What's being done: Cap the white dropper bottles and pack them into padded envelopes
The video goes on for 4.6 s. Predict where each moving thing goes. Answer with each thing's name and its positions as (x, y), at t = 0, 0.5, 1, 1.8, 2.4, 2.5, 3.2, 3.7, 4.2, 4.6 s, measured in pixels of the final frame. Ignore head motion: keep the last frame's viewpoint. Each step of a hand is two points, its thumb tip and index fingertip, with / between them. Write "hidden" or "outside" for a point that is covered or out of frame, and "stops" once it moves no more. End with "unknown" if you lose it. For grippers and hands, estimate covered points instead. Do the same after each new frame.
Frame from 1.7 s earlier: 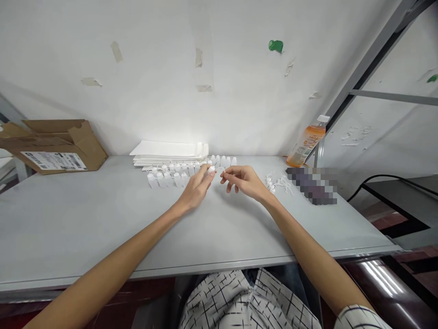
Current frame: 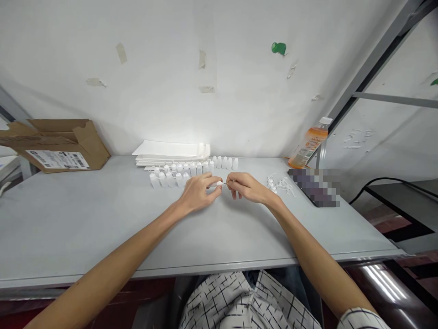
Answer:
white dropper bottle: (215, 185) (215, 188) (216, 185) (212, 165) (191, 181) stops
white dropper bottle: (235, 164) (235, 164) (235, 164) (235, 164) (235, 164) (235, 164) (238, 162) (225, 181) (219, 185) (221, 186)
left hand: (220, 185)/(222, 185) (219, 189)/(220, 189) (220, 186)/(222, 185) (197, 154)/(202, 154) (166, 138)/(179, 148) (168, 139)/(180, 148) (228, 191)/(226, 197) (229, 191)/(225, 180) (223, 187)/(225, 181) (224, 189)/(225, 184)
right hand: (231, 184)/(233, 191) (226, 188)/(233, 194) (228, 183)/(229, 192) (220, 164)/(219, 165) (199, 173)/(194, 175) (198, 173)/(193, 174) (239, 164)/(234, 156) (231, 176)/(230, 176) (269, 171)/(273, 174) (278, 174)/(273, 173)

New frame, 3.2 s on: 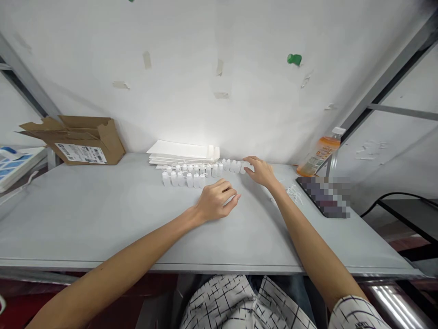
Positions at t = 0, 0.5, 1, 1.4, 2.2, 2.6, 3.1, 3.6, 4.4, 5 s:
white dropper bottle: (246, 167) (234, 184) (228, 188) (230, 190) (230, 187) (229, 189) (230, 189) (226, 191) (226, 193) (231, 186)
left hand: (238, 195)/(234, 200) (238, 195)/(234, 184) (232, 190)/(234, 185) (232, 192)/(233, 188) (236, 187)/(238, 189) (237, 188)/(237, 193) (229, 189)/(236, 196) (226, 189)/(237, 192) (227, 196)/(231, 190) (233, 186)/(235, 191)
right hand: (247, 169)/(243, 161) (241, 180)/(239, 179) (278, 178)/(282, 181) (286, 182)/(281, 181) (240, 184)/(239, 185) (237, 186)/(237, 189) (235, 191)/(234, 189) (231, 192)/(226, 192) (231, 197)/(230, 195) (240, 186)/(237, 184)

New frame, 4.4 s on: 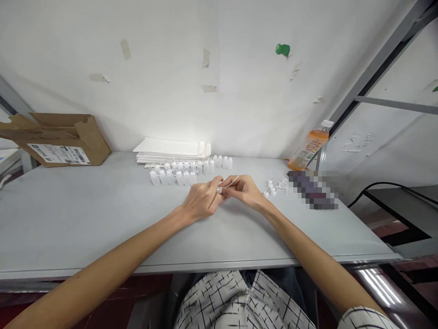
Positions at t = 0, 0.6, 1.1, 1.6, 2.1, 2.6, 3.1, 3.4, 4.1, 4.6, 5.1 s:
white dropper bottle: (216, 190) (221, 182) (224, 183) (223, 181) (224, 184) (222, 182) (223, 184) (223, 180) (220, 184) stops
thin white plastic tether: (231, 182) (237, 176) (238, 179) (235, 179) (233, 187) (235, 188) (234, 191) (232, 186) (228, 191) hidden hidden
white dropper cap: hidden hidden hidden hidden hidden hidden hidden hidden (268, 181) (255, 173) (227, 184)
left hand: (218, 192)/(222, 186) (223, 182)/(226, 187) (221, 187)/(230, 186) (227, 182)/(228, 188) (221, 185)/(229, 184) (223, 182)/(230, 176) (221, 186)/(231, 182) (225, 182)/(231, 173) (222, 183)/(225, 184) (228, 189)/(224, 188) (229, 188)/(228, 190)
right hand: (220, 193)/(220, 192) (229, 182)/(227, 180) (231, 182)/(233, 182) (231, 181)/(227, 178) (230, 182)/(229, 183) (231, 181)/(231, 178) (230, 183)/(230, 181) (233, 176)/(228, 176) (270, 180)/(270, 182) (256, 174)/(254, 175) (229, 184)/(225, 183)

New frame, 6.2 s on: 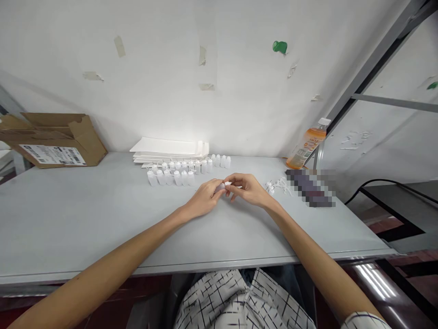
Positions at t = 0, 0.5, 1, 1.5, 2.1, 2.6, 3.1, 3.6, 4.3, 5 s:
white dropper bottle: (220, 187) (221, 189) (221, 188) (219, 187) (220, 187) (219, 187) (212, 178) (211, 178) (217, 184) (218, 186)
thin white plastic tether: hidden hidden hidden hidden hidden hidden (217, 188) (218, 183) (226, 178) (226, 180)
white dropper cap: (227, 185) (226, 188) (226, 186) (225, 185) (226, 186) (225, 186) (212, 170) (211, 171) (221, 179) (222, 182)
left hand: (224, 188)/(228, 191) (226, 191)/(227, 193) (225, 190)/(229, 190) (226, 188)/(229, 186) (228, 190)/(231, 189) (224, 188)/(227, 190) (218, 172)/(216, 182) (218, 172)/(215, 181) (223, 179)/(223, 188) (224, 181)/(224, 191)
right hand: (224, 186)/(223, 187) (223, 180)/(232, 192) (226, 177)/(231, 192) (226, 183)/(226, 188) (224, 183)/(228, 191) (223, 183)/(235, 194) (216, 196)/(220, 194) (222, 187)/(218, 190) (229, 176)/(227, 177) (228, 177)/(226, 179)

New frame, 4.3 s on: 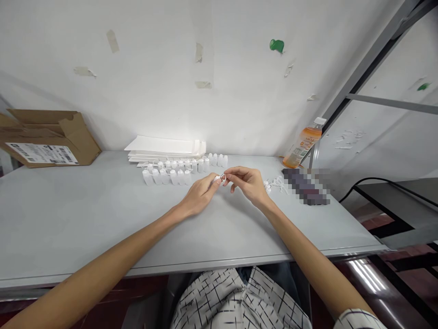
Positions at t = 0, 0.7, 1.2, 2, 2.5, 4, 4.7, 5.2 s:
white dropper bottle: (214, 183) (215, 185) (215, 185) (217, 184) (214, 177) (198, 176) stops
white dropper bottle: (225, 162) (225, 162) (225, 162) (225, 162) (225, 162) (225, 159) (217, 186) (220, 191)
white dropper cap: (218, 178) (219, 181) (219, 181) (220, 180) (218, 170) (198, 171) stops
left hand: (220, 178)/(220, 187) (222, 180)/(221, 190) (221, 181)/(224, 191) (222, 180)/(227, 184) (193, 153)/(201, 150) (218, 187)/(223, 191) (222, 188)/(222, 184) (223, 193)/(224, 188)
right hand: (226, 175)/(224, 175) (225, 176)/(223, 177) (224, 176)/(221, 180) (227, 178)/(222, 176) (222, 165)/(220, 170) (225, 157)/(224, 155) (238, 166)/(235, 167) (280, 179)/(276, 176)

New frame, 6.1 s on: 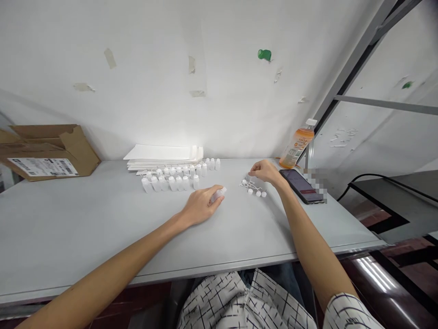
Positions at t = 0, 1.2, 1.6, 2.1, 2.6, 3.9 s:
thin white plastic tether: (250, 176) (255, 173) (251, 168) (252, 167) (251, 168) (223, 182)
right hand: (251, 175)/(251, 176) (253, 170)/(251, 164) (248, 163)/(249, 161) (249, 163)/(249, 160) (254, 165)/(248, 163) (224, 183)/(219, 186)

